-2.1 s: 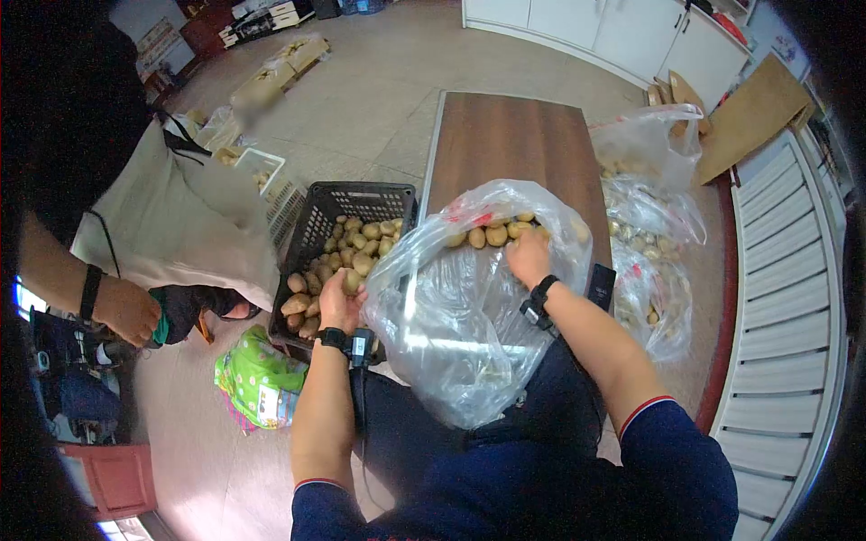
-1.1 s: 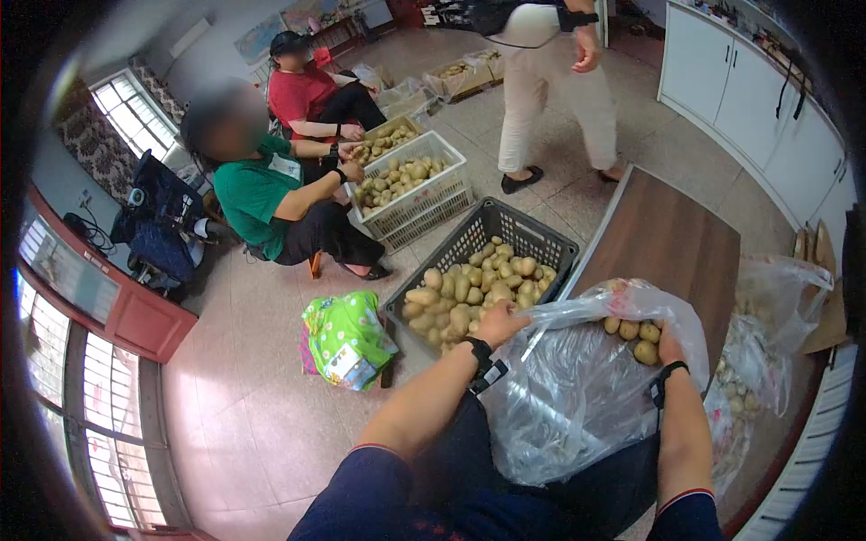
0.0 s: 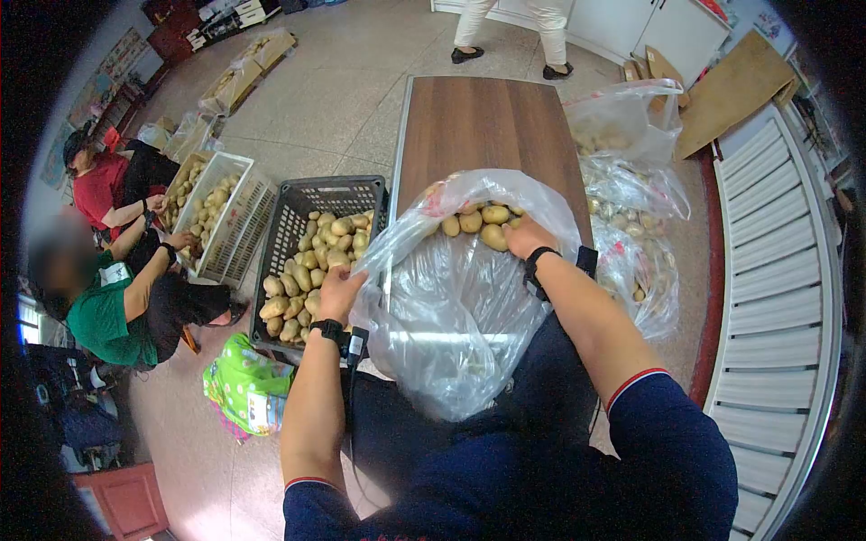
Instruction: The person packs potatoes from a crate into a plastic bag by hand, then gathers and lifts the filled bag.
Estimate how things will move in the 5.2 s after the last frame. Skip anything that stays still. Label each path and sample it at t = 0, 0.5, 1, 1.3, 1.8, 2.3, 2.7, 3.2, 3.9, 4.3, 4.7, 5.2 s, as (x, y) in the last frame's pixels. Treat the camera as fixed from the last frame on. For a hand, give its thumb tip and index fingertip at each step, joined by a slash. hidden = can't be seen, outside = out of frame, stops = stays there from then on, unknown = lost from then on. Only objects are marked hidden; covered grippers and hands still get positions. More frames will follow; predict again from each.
oval yellow potato: (494, 237) (490, 302) stops
right hand: (502, 222)/(519, 219) (501, 240)/(524, 227) (503, 244)/(525, 230) (515, 248)/(530, 242) (501, 253)/(510, 242) (473, 201)/(488, 194) (453, 194)/(470, 185) (455, 196)/(473, 178) (454, 198)/(471, 183) (451, 227)/(458, 201) (463, 230)/(466, 208) (493, 222)/(500, 210)

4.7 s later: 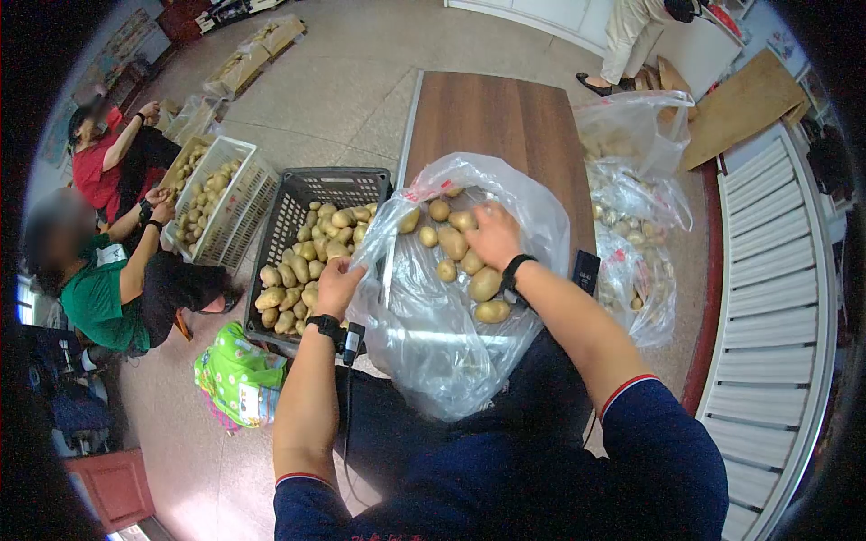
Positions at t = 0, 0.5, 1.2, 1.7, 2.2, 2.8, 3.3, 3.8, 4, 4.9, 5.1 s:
oval yellow potato: (492, 311) (492, 311) (492, 311) (445, 285) (383, 289) (327, 281) hidden hidden hidden hidden hidden
large oval potato: (484, 284) (484, 284) (484, 284) (484, 284) (484, 284) (476, 289) (488, 277) (471, 273) (450, 284) (333, 275) (321, 280)
oval yellow potato: (507, 276) (507, 276) (507, 276) (507, 276) (507, 276) hidden hidden hidden hidden (482, 301) (483, 300)
left hand: (363, 265)/(354, 262) (360, 265)/(348, 262) (336, 266)/(327, 264) (352, 274)/(354, 274) (379, 275)/(386, 280) (309, 271)/(316, 270) (324, 306)/(310, 304) (330, 266)/(333, 262) (383, 275)/(376, 259) (318, 259)/(331, 256) (307, 265)/(317, 262)
right hand: (468, 229)/(472, 207) (499, 223)/(505, 211) (516, 234)/(517, 216) (444, 287)/(443, 290) (400, 303)/(401, 276) (480, 295)/(481, 279) (473, 298)/(479, 276) (467, 279)/(476, 256) (445, 287)/(451, 265) (472, 309)/(479, 287) (480, 311)/(487, 293)

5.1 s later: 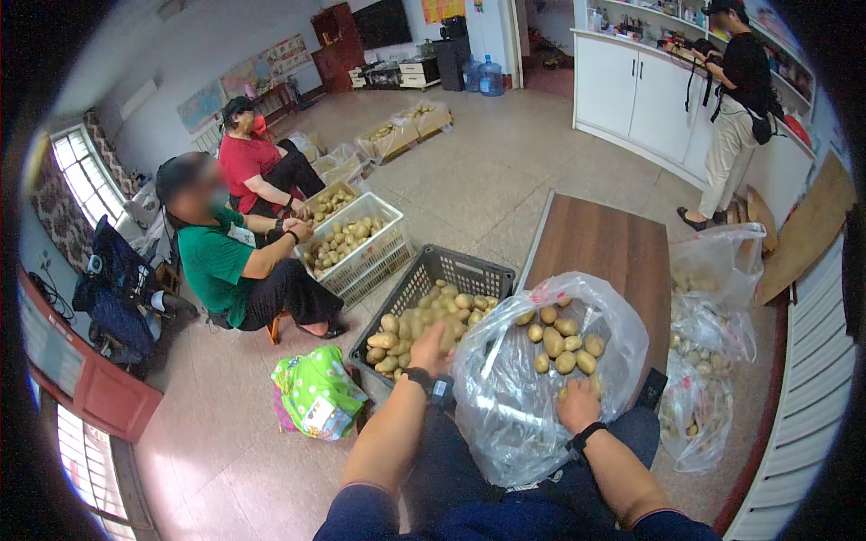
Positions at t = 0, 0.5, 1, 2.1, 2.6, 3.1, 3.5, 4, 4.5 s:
oval yellow potato: (564, 394) (559, 393) (551, 387) (454, 333) (433, 342) hidden hidden hidden hidden
round yellow potato: (566, 362) (566, 362) (566, 362) (566, 362) (560, 364) (548, 382) (553, 364) (503, 363) (467, 336)
left hand: (439, 321)/(445, 323) (431, 334)/(437, 341) (426, 333)/(429, 331) (443, 320)/(450, 322) (426, 329)/(430, 332) (427, 340)/(426, 339) (454, 326)/(458, 326) (505, 341)/(510, 353) (460, 321)/(469, 323)
right hand: (562, 396)/(572, 383) (558, 399)/(566, 386) (558, 373)/(549, 384) (562, 361)/(572, 347) (559, 369)/(567, 349) (545, 389)/(550, 366) (546, 370)/(556, 354) (509, 352)/(510, 358) (567, 357)/(580, 337)

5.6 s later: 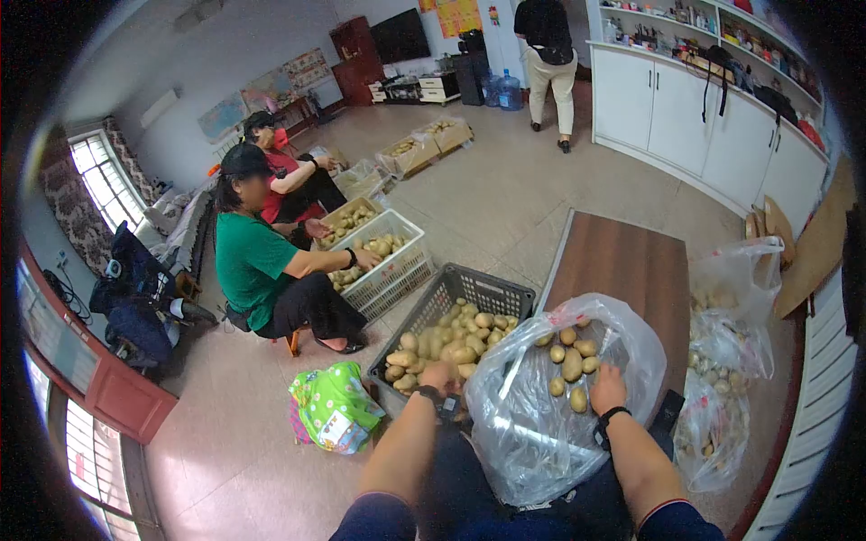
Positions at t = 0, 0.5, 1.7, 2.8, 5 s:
oblong yellow potato: (579, 400) (578, 400) (508, 376) hidden hidden
oval brownish potato: (609, 369) hidden hidden (574, 399) hidden
left hand: (454, 363)/(454, 365) (446, 366)/(448, 364) (507, 358)/(513, 365) (458, 374)/(451, 369) (450, 379)/(441, 375)
right hand: (596, 385)/(604, 364) (590, 385)/(595, 367) (565, 399)/(570, 388) (569, 404)/(576, 386) (600, 401)/(603, 386)

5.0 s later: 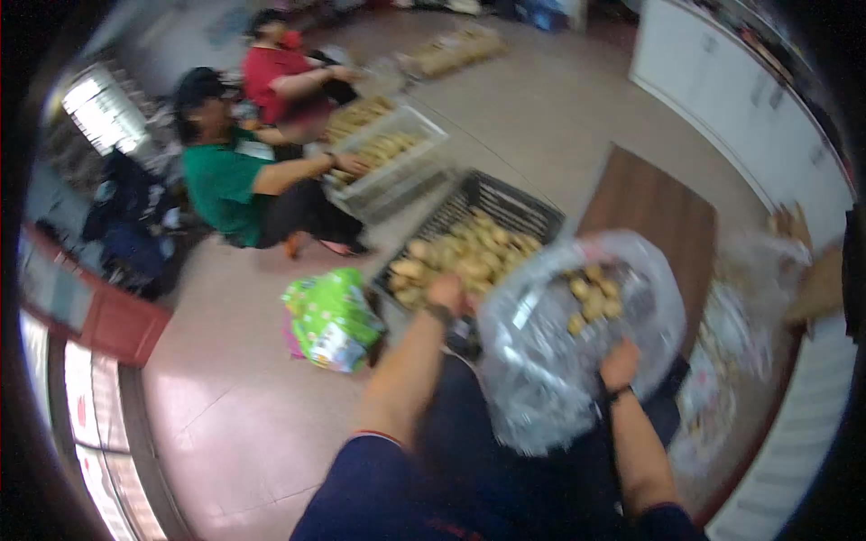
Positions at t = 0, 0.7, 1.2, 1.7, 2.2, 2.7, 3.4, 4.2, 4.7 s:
oval tan potato: hidden (595, 343) (541, 325) (479, 280) hidden hidden hidden hidden hidden
small yellow potato: (575, 323) (575, 323) (575, 324) (575, 324) (575, 325) (578, 336) (568, 318) (500, 285) hidden
long brownish potato: (593, 304) (593, 304) (593, 304) (593, 304) (593, 304) (593, 304) (593, 304) (596, 324) (583, 332)
left hand: (463, 298)/(453, 292) (515, 279)/(515, 280) (548, 300)/(552, 321) (470, 264)/(477, 267) (446, 300)/(438, 294) (447, 294)/(438, 294) (535, 287)/(531, 287) (500, 267)/(506, 268) (463, 270)/(467, 269)
right hand: (614, 351)/(620, 335) (603, 329)/(595, 329) (560, 298)/(543, 320) (572, 310)/(587, 287) (574, 325)/(587, 302) (576, 346)/(588, 330) (560, 323)/(569, 315) (590, 329)/(601, 310) (587, 343)/(591, 316)

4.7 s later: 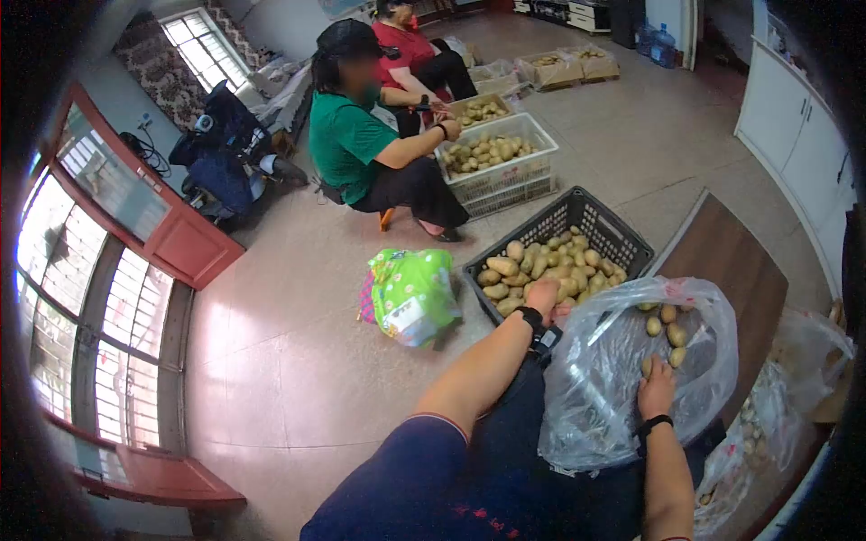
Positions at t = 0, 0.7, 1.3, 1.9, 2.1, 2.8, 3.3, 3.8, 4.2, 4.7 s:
long brownish potato: (648, 367) (646, 375) (660, 364) (677, 366) (702, 376) (700, 354) (608, 292) hidden hidden hidden
small pale yellow potato: (677, 357) (677, 357) (677, 357) (677, 357) (677, 357) (677, 357) (677, 356) (667, 353) (659, 351) (656, 359)
left hand: (555, 279)/(558, 280) (546, 281)/(547, 277) (546, 282)/(545, 286) (590, 286)/(591, 287) (636, 330)/(634, 320) (629, 319)/(627, 319) (570, 273)/(569, 273) (548, 297)/(545, 288) (537, 304)/(533, 297) (538, 295)/(533, 290)
right hand: (646, 379)/(658, 354) (644, 382)/(658, 362) (654, 363)/(654, 363) (640, 369)/(642, 361) (640, 363)/(634, 367) (661, 347)/(658, 350) (690, 361)/(704, 351) (671, 346)/(679, 326) (662, 360)/(672, 340) (658, 367)/(670, 351)

